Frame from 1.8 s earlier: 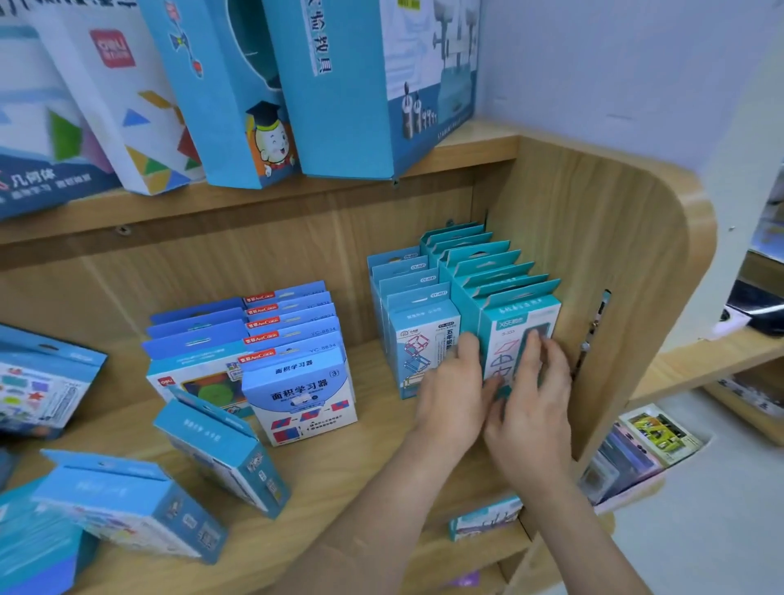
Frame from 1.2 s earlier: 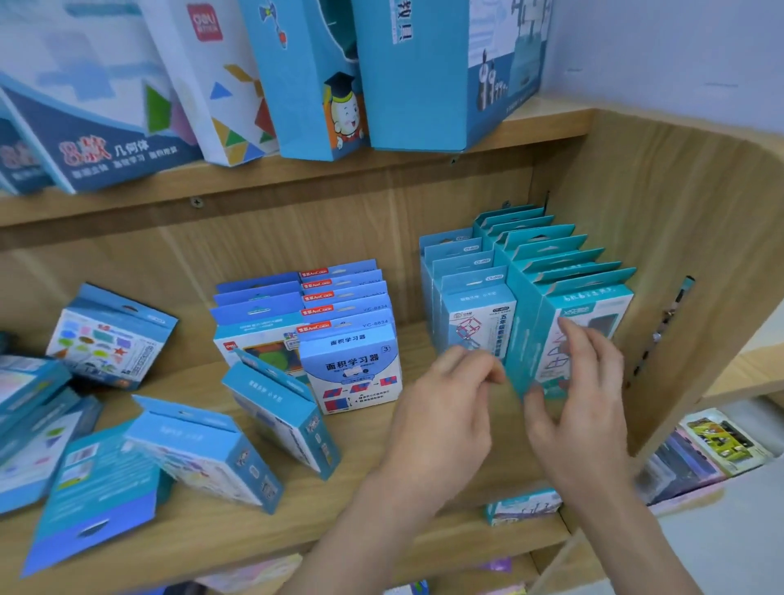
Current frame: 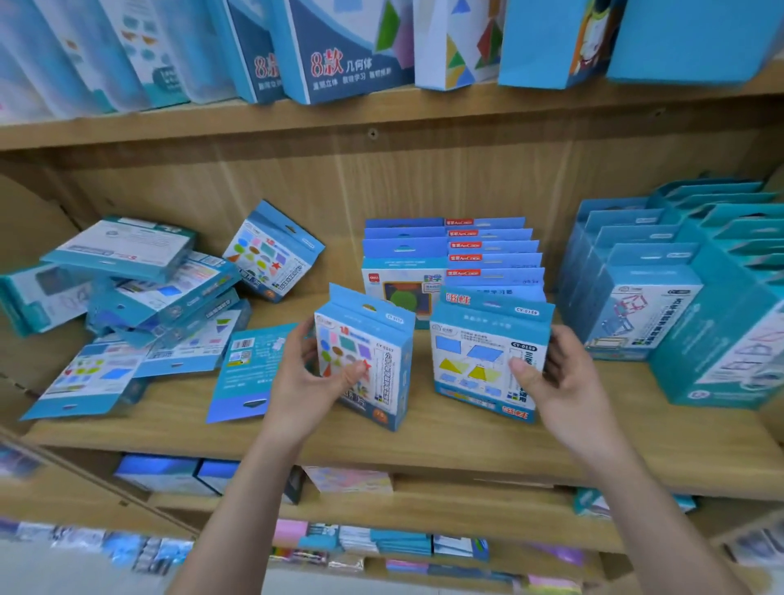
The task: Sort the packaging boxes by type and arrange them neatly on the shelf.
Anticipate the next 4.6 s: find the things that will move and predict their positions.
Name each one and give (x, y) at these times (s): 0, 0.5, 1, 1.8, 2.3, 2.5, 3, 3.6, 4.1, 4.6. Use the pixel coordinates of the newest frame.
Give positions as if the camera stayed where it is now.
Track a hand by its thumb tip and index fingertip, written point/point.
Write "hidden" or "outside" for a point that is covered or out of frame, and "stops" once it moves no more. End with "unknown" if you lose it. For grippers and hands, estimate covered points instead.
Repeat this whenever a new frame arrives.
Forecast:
blue box with colorful geometric shapes: (364, 358) (369, 353) (353, 356) (338, 390) (333, 355) (339, 339) (364, 344) (368, 332) (311, 278) (324, 266)
teal box with yellow triangles and blue parallelograms: (488, 356) (480, 359) (480, 356) (480, 356) (480, 356) (480, 356) (480, 356) (481, 389) (466, 380) (434, 359)
blue box with colorful geometric shapes: (272, 252) (272, 252) (272, 252) (272, 252) (272, 252) (281, 250) (236, 232) stops
left hand: (367, 367)/(321, 316) (358, 376)/(335, 326) (324, 380)/(315, 353) (284, 364)/(271, 324) (293, 319)/(278, 298) (249, 261)/(248, 218) (360, 354)/(382, 298) (360, 336)/(376, 288) (304, 269)/(307, 228) (316, 257)/(311, 221)
right hand: (509, 361)/(517, 337) (500, 374)/(508, 334) (445, 363)/(449, 315) (380, 383)/(377, 350) (361, 370)/(369, 341) (358, 360)/(368, 335) (376, 375)/(397, 347) (503, 399)/(514, 345) (481, 388)/(501, 345) (445, 366)/(459, 327)

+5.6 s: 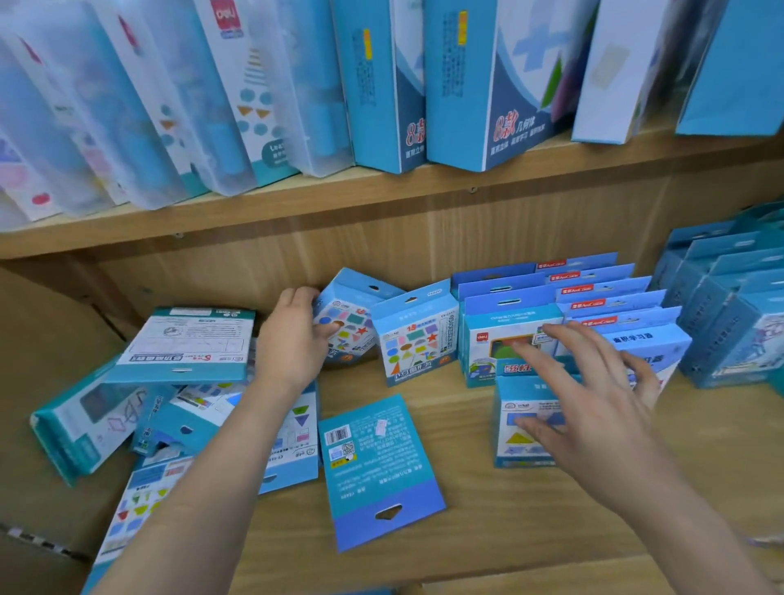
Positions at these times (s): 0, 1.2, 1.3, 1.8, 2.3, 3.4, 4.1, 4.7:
teal box with yellow triangles and blue parallelograms: (533, 421) (539, 416) (538, 416) (532, 410) (549, 407) (564, 460) (644, 437) (764, 418)
blue box with colorful geometric shapes: (353, 317) (393, 336) (397, 336) (417, 333) stops
teal math box with purple tab and green circle window: (379, 470) (379, 470) (379, 470) (379, 470) (379, 470) (374, 461) (463, 485) (619, 451)
left hand: (333, 319)/(316, 295) (378, 346)/(360, 341) (382, 345)/(361, 335) (401, 341)/(386, 343) (538, 441)/(510, 372) (369, 528)/(392, 488) (463, 430)/(453, 439) (604, 400)/(597, 404)
right hand: (517, 433)/(517, 356) (513, 417)/(508, 335) (517, 410)/(513, 338) (518, 416)/(523, 343) (589, 416)/(598, 369) (619, 437)/(625, 414) (730, 448)/(722, 400) outside

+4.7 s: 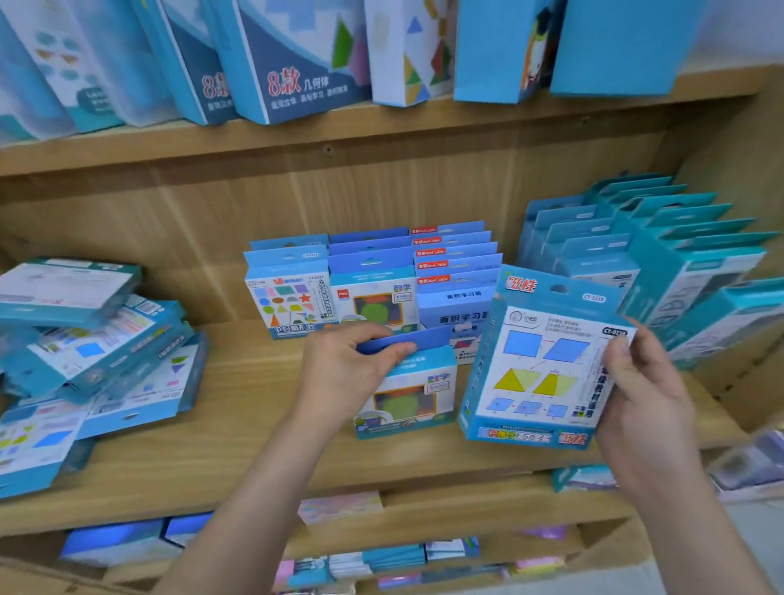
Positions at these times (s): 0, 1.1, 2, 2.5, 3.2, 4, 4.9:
teal box with yellow triangles and blue parallelograms: (545, 362) (247, 345) (284, 402) (321, 393) (339, 388) stops
teal math box with purple tab and green circle window: (405, 384) (402, 388) (368, 325) (351, 321) (356, 309) (377, 306) (382, 312)
left hand: (410, 344)/(401, 346) (226, 365)/(203, 343) (267, 425)/(251, 390) (302, 418)/(287, 373) (333, 326)/(337, 266) (365, 312)/(360, 261) (566, 327)/(584, 308)
right hand: (611, 345)/(595, 314) (385, 364)/(367, 307) (369, 309)/(365, 263) (363, 310)/(350, 265) (456, 306)/(474, 231) (483, 306)/(485, 263) (657, 333)/(651, 307)

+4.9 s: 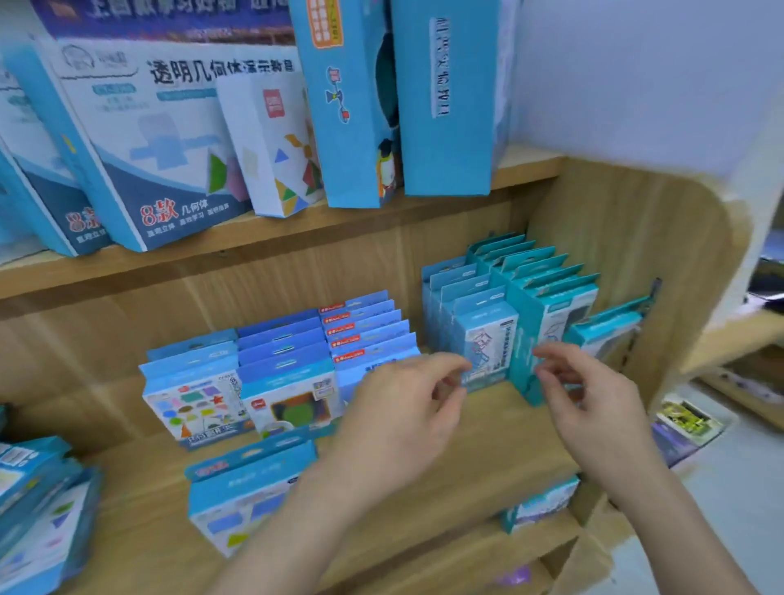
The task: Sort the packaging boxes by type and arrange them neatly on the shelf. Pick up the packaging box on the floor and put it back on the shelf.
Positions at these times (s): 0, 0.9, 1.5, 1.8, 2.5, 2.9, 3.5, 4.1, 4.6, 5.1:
tall teal box with window and line drawings: (598, 341) (553, 334) (535, 347) (528, 343) outside stops
teal box with yellow triangles and blue parallelograms: (251, 494) (251, 494) (251, 494) (251, 494) (251, 494) (251, 494) (282, 456) (266, 474) stops
left hand: (461, 390)/(474, 368) (563, 344)/(556, 347) (559, 364)/(544, 332) (567, 357)/(545, 330) (359, 482)/(365, 449) (265, 539)/(199, 532) (296, 507)/(250, 481) (283, 529)/(221, 502) outside outside
right hand: (538, 374)/(528, 352) (579, 342)/(581, 290) (579, 340)/(572, 297) (579, 370)/(567, 339) (443, 459)/(432, 398) (427, 475)/(415, 434) (341, 524)/(333, 449) (371, 534)/(353, 474) (591, 589)/(571, 566) outside

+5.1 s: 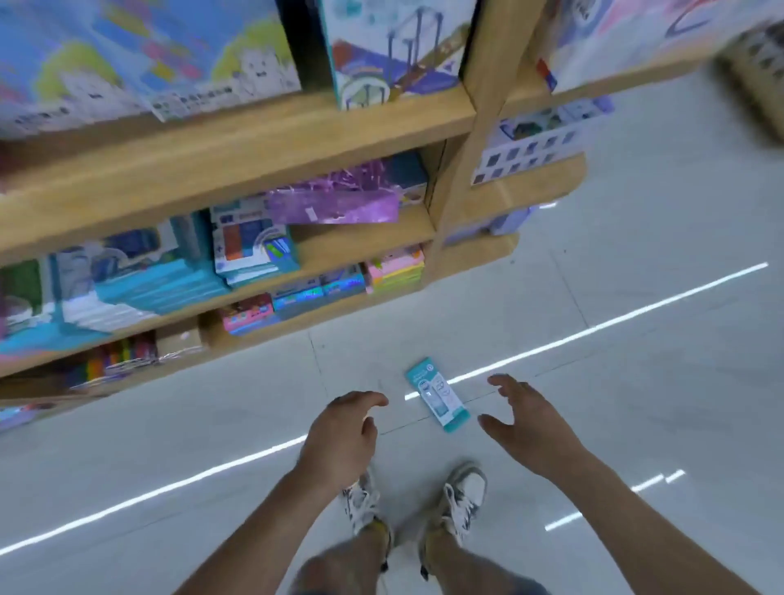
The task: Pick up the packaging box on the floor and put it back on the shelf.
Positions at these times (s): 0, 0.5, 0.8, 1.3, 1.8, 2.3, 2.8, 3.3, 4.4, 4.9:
tall teal box with window and line drawings: (437, 395) (433, 388) (427, 394) (418, 396) hidden hidden hidden outside hidden outside
left hand: (367, 414)/(387, 395) (411, 400)/(416, 381) (400, 405)/(405, 380) (387, 381)/(329, 311) unknown
right hand: (481, 416)/(488, 377) (428, 415)/(457, 378) (420, 403)/(439, 391) (449, 378)/(402, 396) unknown

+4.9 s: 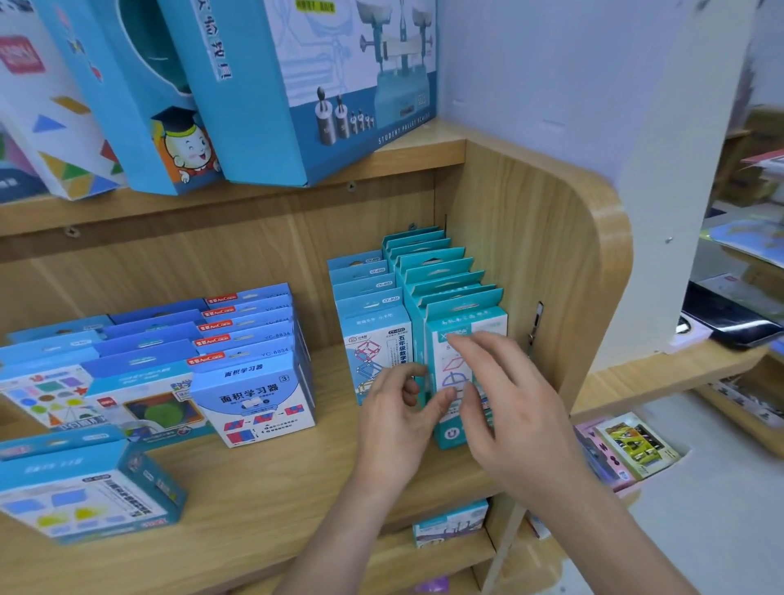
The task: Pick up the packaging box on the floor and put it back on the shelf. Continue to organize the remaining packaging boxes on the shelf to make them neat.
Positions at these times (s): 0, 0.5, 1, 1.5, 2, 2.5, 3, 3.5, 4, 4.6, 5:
teal box with yellow triangles and blue parallelograms: (83, 488) (83, 488) (83, 488) (91, 485) (22, 531) (9, 533) outside outside outside outside hidden
left hand: (449, 387)/(429, 369) (404, 400)/(407, 381) (118, 491)/(146, 463) (49, 505)/(49, 465) outside outside outside outside outside outside outside
right hand: (464, 383)/(451, 336) (449, 412)/(433, 387) (245, 475)/(211, 433) (65, 496)/(93, 399) (24, 460)/(59, 412) (12, 471)/(56, 422) outside outside outside outside outside

